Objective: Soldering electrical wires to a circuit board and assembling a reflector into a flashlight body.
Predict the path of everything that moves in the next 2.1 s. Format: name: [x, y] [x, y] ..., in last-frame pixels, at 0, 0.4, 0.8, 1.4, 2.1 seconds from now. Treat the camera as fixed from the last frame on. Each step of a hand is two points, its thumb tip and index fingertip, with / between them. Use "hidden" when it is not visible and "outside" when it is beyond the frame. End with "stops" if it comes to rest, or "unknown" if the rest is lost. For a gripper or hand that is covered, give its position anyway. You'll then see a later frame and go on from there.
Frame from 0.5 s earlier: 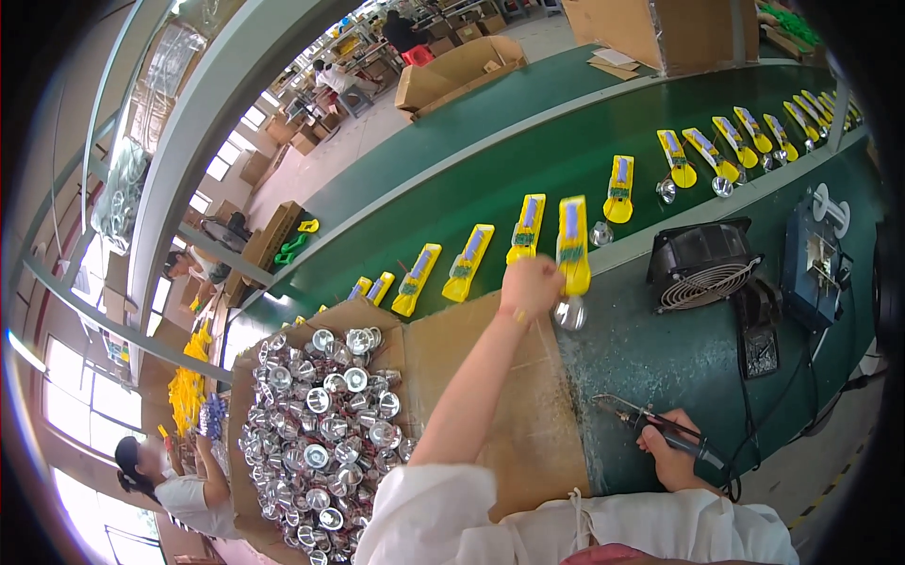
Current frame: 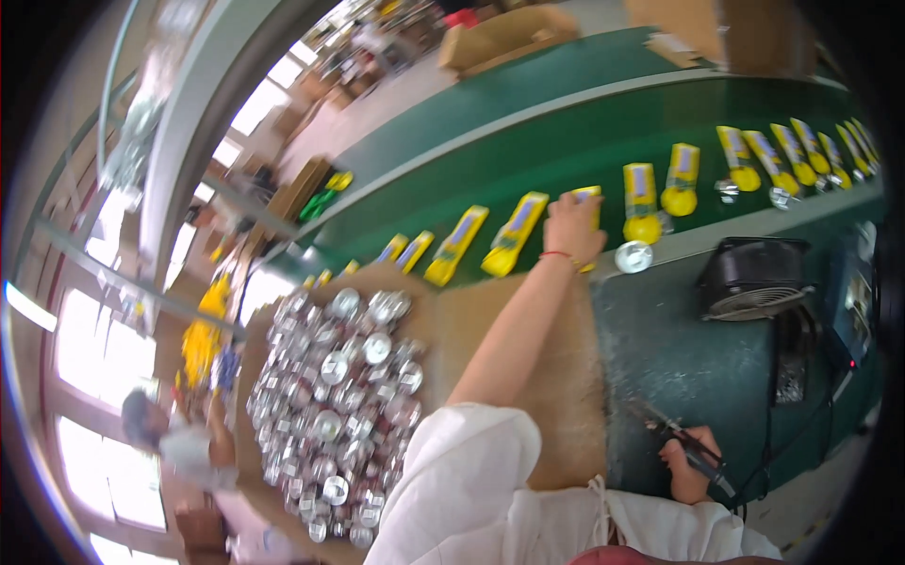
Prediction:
yellow flashlight body with battery and circuit board: [587, 223] [560, 407] stops
black soldering iron: [689, 445] [696, 427] [701, 441] [679, 466] [648, 479]
silver reflector cup with wires: hidden hidden [449, 433] [447, 433] [552, 475]
left hand: [591, 235]/[593, 201] [532, 408]/[501, 373] [470, 446]/[447, 426] [462, 439]/[450, 428] [536, 442]/[538, 445]
right hand: [670, 440]/[678, 436] [686, 422]/[686, 420] [689, 432]/[690, 428] [666, 459]/[670, 452] [624, 475]/[633, 467]

